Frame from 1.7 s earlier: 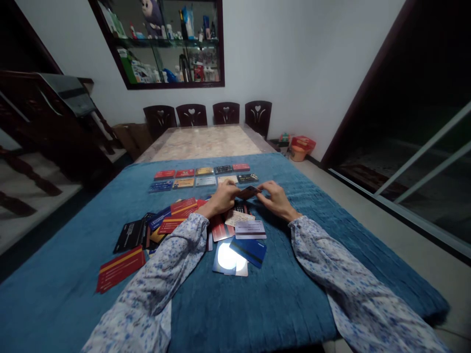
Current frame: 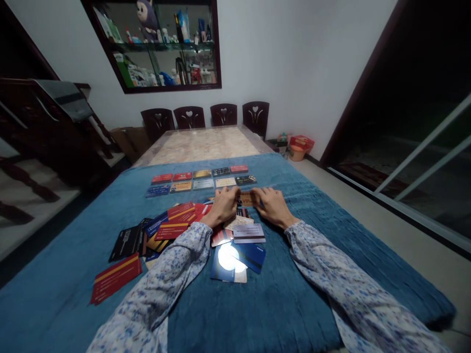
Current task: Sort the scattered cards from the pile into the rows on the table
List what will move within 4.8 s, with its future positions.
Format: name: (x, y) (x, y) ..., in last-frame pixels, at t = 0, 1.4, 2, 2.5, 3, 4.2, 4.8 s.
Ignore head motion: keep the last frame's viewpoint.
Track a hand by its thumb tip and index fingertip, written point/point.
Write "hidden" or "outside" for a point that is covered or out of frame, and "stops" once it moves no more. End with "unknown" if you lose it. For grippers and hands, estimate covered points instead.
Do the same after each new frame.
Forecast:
orange VIP card: (246, 200) (238, 197) (211, 196) (191, 192) (181, 188) stops
left hand: (233, 202)/(241, 196) (226, 204)/(229, 199) (201, 204)/(204, 197) (181, 201)/(187, 193) (173, 196)/(179, 187) (172, 196)/(178, 192) (171, 198)/(178, 188)
right hand: (256, 202)/(251, 192) (248, 204)/(246, 196) (223, 202)/(221, 194) (204, 200)/(204, 194) (192, 194)/(193, 189) stops

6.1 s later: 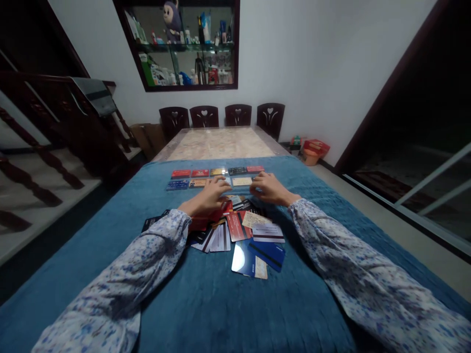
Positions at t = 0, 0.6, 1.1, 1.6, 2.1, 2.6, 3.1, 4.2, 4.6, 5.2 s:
lavender card: (268, 232) (268, 232) (265, 228) (266, 227) (267, 228) (265, 224) (263, 214) (261, 212) stops
left hand: (225, 199)/(234, 193) (254, 220)/(257, 218) (252, 235)/(257, 231) (255, 242)/(258, 233) (254, 239)/(257, 233) (253, 226)/(257, 225) (245, 217)/(251, 219) (250, 222)/(255, 204) (247, 221)/(253, 204) (244, 219)/(250, 206)
right hand: (252, 191)/(251, 193) (270, 208)/(269, 210) (274, 228)/(271, 221) (275, 242)/(270, 225) (276, 240)/(270, 227) (277, 227)/(271, 226) (276, 215)/(268, 211) (271, 220)/(264, 203) (272, 220)/(265, 203) (270, 222)/(264, 209)

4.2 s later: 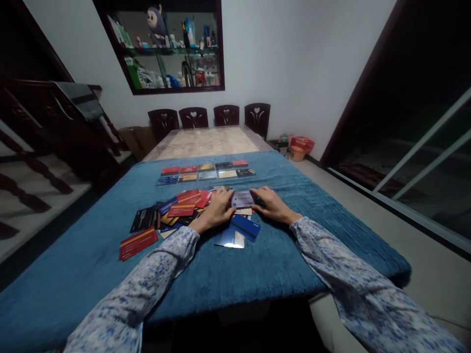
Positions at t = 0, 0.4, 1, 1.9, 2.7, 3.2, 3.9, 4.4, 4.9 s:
lavender card: (243, 199) (242, 198) (240, 199) (218, 186) (207, 176) stops
left hand: (233, 209)/(237, 193) (231, 208)/(236, 193) (229, 207)/(234, 195) (207, 194)/(210, 188) (198, 184)/(202, 179) (199, 182)/(202, 177) (200, 184)/(202, 178) stops
right hand: (252, 206)/(246, 192) (253, 206)/(246, 191) (251, 207)/(246, 196) (229, 193)/(229, 188) (217, 182)/(216, 177) stops

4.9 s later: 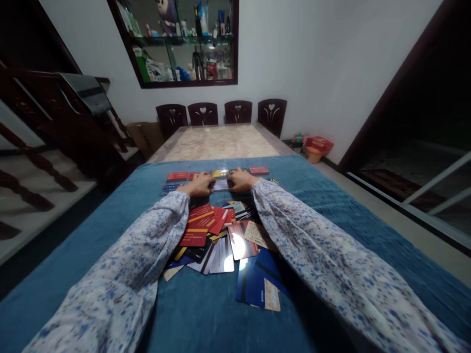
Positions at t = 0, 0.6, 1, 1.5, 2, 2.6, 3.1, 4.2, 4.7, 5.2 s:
beige-gold card: (258, 234) (258, 234) (258, 234) (258, 234) (258, 234) (258, 234) (261, 227) (262, 224) (265, 215) (263, 210)
left hand: (210, 192)/(213, 190) (210, 192)/(214, 189) (210, 193)/(214, 183) (218, 195)/(223, 187) (238, 220)/(245, 214) (250, 235)/(253, 233) (252, 232)/(253, 232) (254, 231)/(253, 232) (248, 216)/(255, 220) (246, 210)/(255, 210)
right hand: (231, 190)/(230, 186) (232, 190)/(230, 186) (235, 189)/(231, 181) (248, 189)/(242, 185) (262, 203)/(259, 205) (267, 222)/(263, 221) (268, 240)/(263, 223) (271, 235)/(265, 225) (275, 219)/(267, 219) (272, 214)/(272, 217)

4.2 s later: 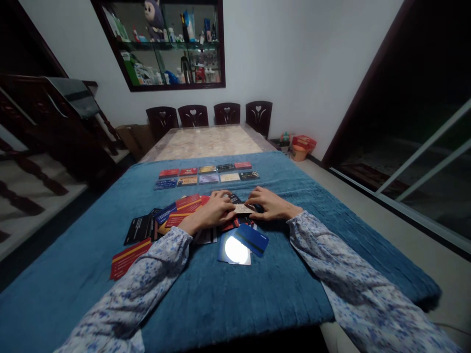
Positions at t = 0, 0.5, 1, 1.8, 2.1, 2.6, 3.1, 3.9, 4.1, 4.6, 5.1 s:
beige-gold card: (243, 209) (245, 202) (244, 198) (245, 192) (246, 187) (244, 193) (243, 198) (239, 194) stops
left hand: (235, 214)/(235, 216) (230, 202)/(236, 205) (228, 198)/(237, 198) (232, 197)/(238, 197) (233, 194)/(238, 192) (239, 197)/(242, 196) (233, 197)/(237, 197) (225, 196)/(232, 191) (225, 195)/(231, 191) (226, 197)/(232, 189) (227, 199)/(231, 186)
right hand: (249, 216)/(245, 210) (253, 204)/(247, 205) (252, 201)/(251, 203) (253, 189)/(250, 188) (254, 185)/(249, 184) (246, 194)/(242, 194) (249, 193)/(245, 193) (250, 199)/(243, 187) (250, 197)/(243, 186) stops

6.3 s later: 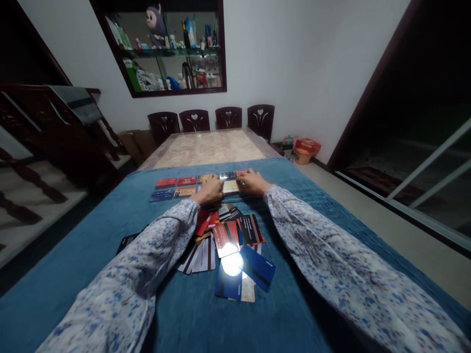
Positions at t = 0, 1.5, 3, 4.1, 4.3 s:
black card with white text: (249, 229) (249, 229) (250, 228) (258, 216) (258, 215)
left hand: (220, 194)/(222, 191) (221, 195)/(222, 194) (240, 225)/(240, 224) (259, 230)/(251, 226) (260, 230)/(251, 225)
right hand: (241, 191)/(238, 187) (241, 192)/(239, 189) (249, 218)/(247, 213) (261, 207)/(263, 210) (262, 208)/(266, 213)

